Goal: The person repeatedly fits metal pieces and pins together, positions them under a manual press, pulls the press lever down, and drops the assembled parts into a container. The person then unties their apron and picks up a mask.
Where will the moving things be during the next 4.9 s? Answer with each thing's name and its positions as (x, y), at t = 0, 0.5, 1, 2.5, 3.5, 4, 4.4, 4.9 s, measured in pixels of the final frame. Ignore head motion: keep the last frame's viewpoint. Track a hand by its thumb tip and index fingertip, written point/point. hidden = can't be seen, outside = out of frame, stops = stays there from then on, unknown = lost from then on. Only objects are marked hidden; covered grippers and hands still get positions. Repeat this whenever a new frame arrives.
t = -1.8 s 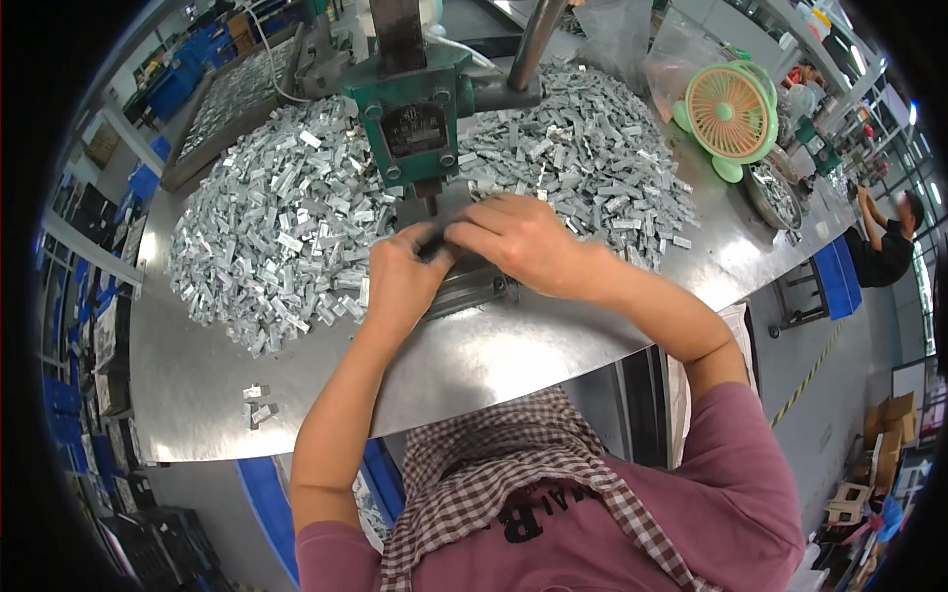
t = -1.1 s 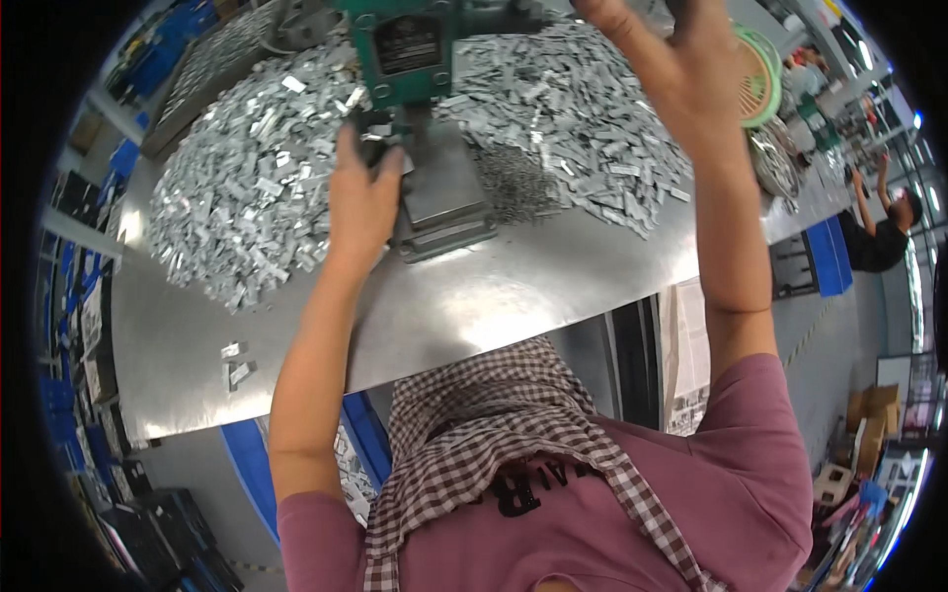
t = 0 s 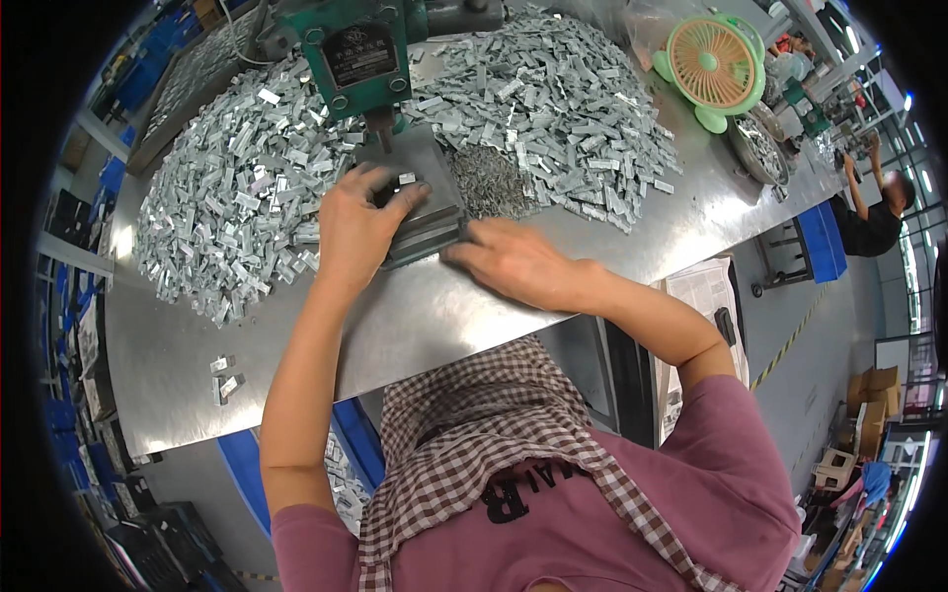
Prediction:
press lever with red knob: outside outside outside (593, 53) outside outside stops
small metal latch piece: (404, 181) (409, 194) (417, 187) (395, 168) (202, 478) hidden hidden hidden
left hand: (421, 191)/(403, 180) (418, 205)/(409, 186) (431, 203)/(415, 182) (408, 176)/(386, 169) (201, 453)/(194, 451) (349, 279)/(334, 261) (340, 277)/(333, 250) (300, 294)/(297, 271)
right hand: (478, 259)/(464, 245) (435, 208)/(417, 170) (435, 177)/(423, 144) unknown

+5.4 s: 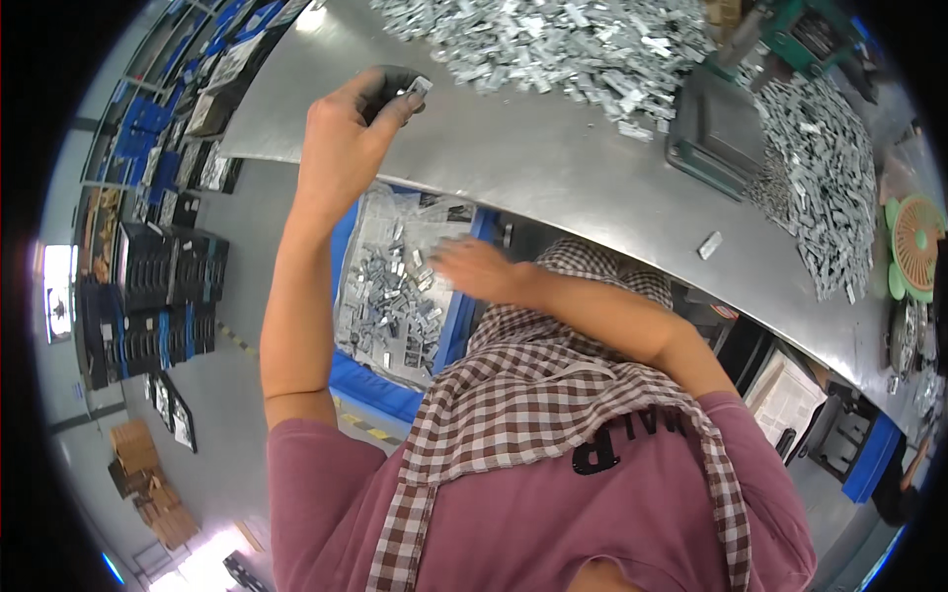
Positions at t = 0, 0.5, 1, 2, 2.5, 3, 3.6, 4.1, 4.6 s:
small metal latch piece: (418, 89) (546, 128) (671, 174) (732, 119) (730, 113) (735, 119) (736, 117) (710, 83) (636, 39)
flat metal plate: (709, 244) (705, 243) (738, 215) hidden hidden hidden hidden hidden hidden
left hand: (410, 99)/(409, 88) (558, 142)/(549, 124) (673, 186)/(678, 153) (727, 128)/(727, 110) (728, 127)/(727, 108) (734, 133)/(730, 112) (734, 128)/(727, 109) (719, 97)/(701, 82) (656, 49)/(652, 31)
right hand: (443, 278)/(429, 265) (700, 262)/(697, 234) (726, 233)/(731, 200) (772, 166)/(773, 155) (780, 154)/(768, 146) (759, 120)/(749, 113) (755, 131)/(751, 110) unknown

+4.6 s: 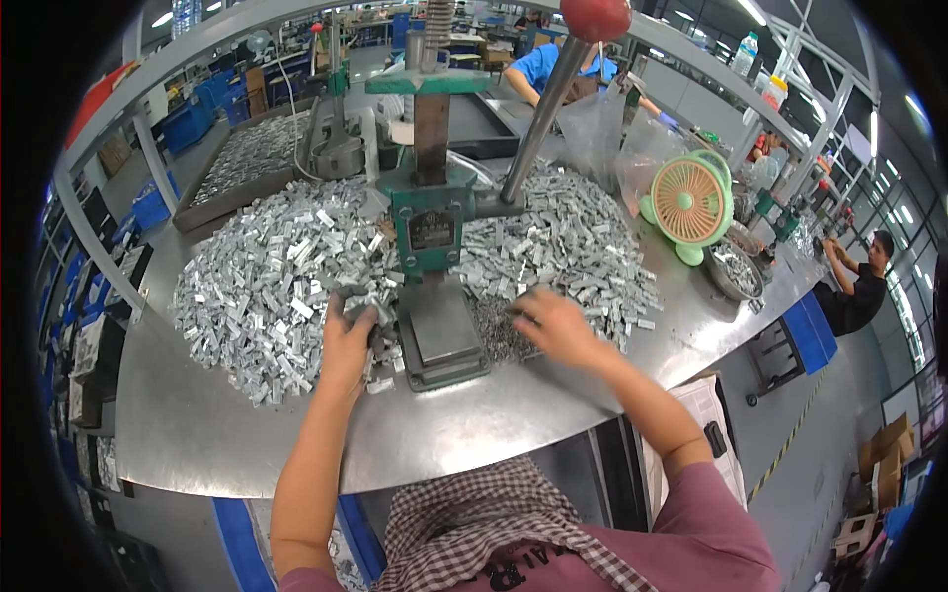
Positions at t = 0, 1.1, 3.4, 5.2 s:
small metal latch piece: (360, 308) (425, 319) (232, 439) hidden
left hand: (374, 308)/(368, 291) (433, 330)/(422, 318) (238, 440)/(227, 431) (250, 393)/(245, 384)
right hand: (518, 318)/(515, 300) (492, 311)/(494, 307) (567, 183)/(558, 168) (506, 400)/(499, 387)

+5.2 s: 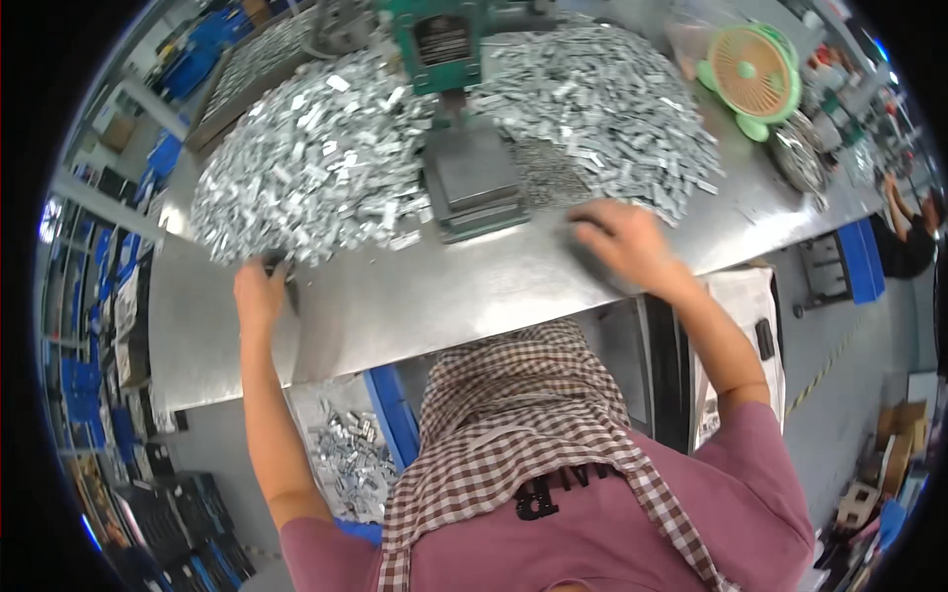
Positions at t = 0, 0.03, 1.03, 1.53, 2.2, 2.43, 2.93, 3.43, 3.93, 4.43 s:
small metal latch piece: hidden hidden (256, 395) (357, 409) (408, 257) (463, 231) (487, 250) (519, 243) (515, 235) (508, 239)
flat metal plate: hidden hidden hidden hidden hidden hidden (591, 216) (591, 216) (536, 241) hidden
left hand: (287, 259)/(282, 252) (279, 261)/(278, 254) (263, 400)/(261, 389) (369, 405)/(371, 404) (419, 272)/(427, 258) (477, 236)/(487, 235) (492, 259)/(501, 242) (522, 248)/(523, 225) (516, 252)/(515, 223) (514, 239)/(513, 227)
right hand: (567, 249)/(561, 234) (591, 222)/(586, 207) (671, 190)/(664, 181) (667, 183)/(660, 175) (614, 201)/(611, 190) (606, 195)/(599, 182) (601, 213)/(597, 200) (598, 207)/(589, 189) (553, 246)/(547, 224) (594, 223)/(589, 202)

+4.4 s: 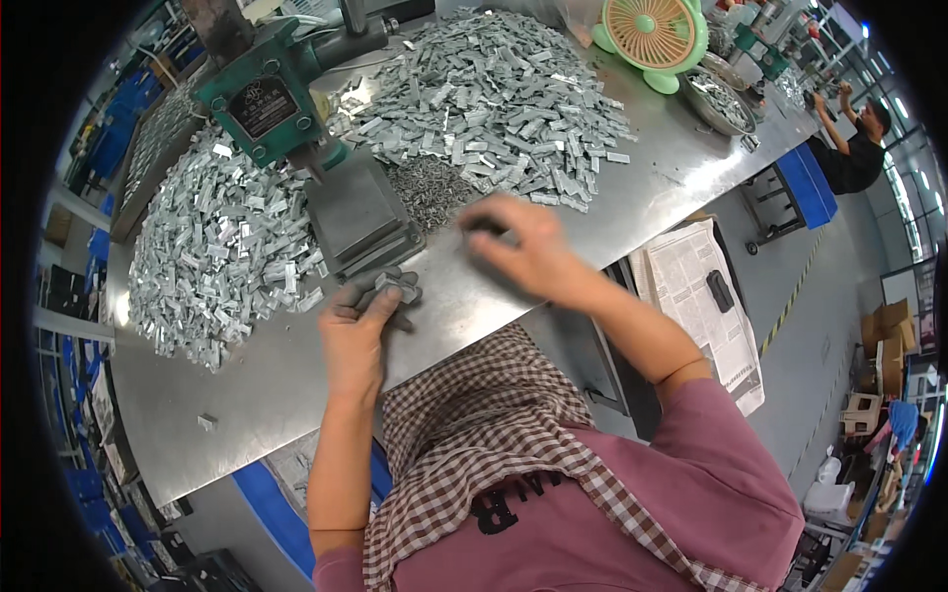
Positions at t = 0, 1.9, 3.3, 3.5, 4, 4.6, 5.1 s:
press lever with red knob: hidden (414, 2) outside outside outside outside outside
small metal latch piece: (391, 286) (308, 195) (332, 216) (334, 212) (328, 203) (302, 203) (183, 402)
left hand: (395, 286)/(394, 270) (342, 193)/(328, 192) (376, 226)/(361, 210) (374, 226)/(360, 211) (366, 214)/(353, 204) (353, 204)/(339, 199) (285, 313)/(282, 300)
right hand: (475, 242)/(464, 220) (375, 69)/outside (367, 200)/(365, 195) (365, 197)/(362, 194) (392, 198)/(358, 185) outside unknown

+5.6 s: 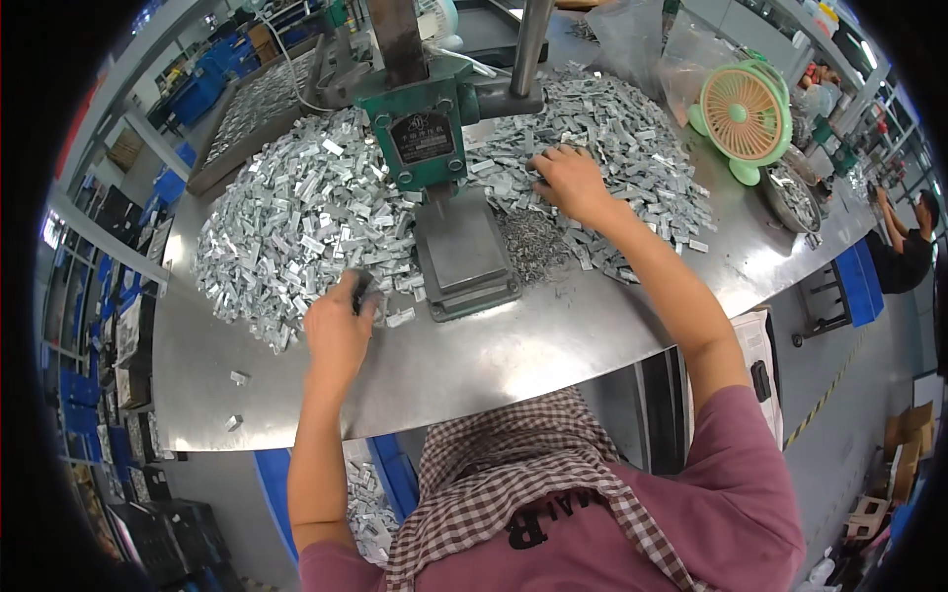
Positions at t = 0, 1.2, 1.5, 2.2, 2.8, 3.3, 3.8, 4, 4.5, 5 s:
press lever with red knob: (532, 40) (532, 40) (532, 40) (532, 40) (532, 40) (532, 40) (572, 1) (632, 100) (561, 73) (522, 63)
small metal latch piece: (364, 292) (448, 319) (453, 323) (457, 245) (464, 243) (464, 244) (453, 220) (450, 227) (431, 253) (464, 255)
left hand: (374, 300)/(360, 286) (455, 337)/(448, 304) (449, 322)/(453, 309) (458, 260)/(450, 245) (465, 256)/(458, 241) (467, 257)/(458, 242) (456, 232)/(445, 224) (448, 234)/(435, 226) (452, 266)/(442, 235) (477, 271)/(462, 254)
right hand: (539, 184)/(538, 168) (468, 328)/(461, 303) (546, 285)/(546, 265) (535, 260)/(533, 246) (470, 230)/(468, 226) (471, 232)/(469, 223) outside (552, 80)/outside (564, 294)/(558, 282) (503, 266)/(506, 251)

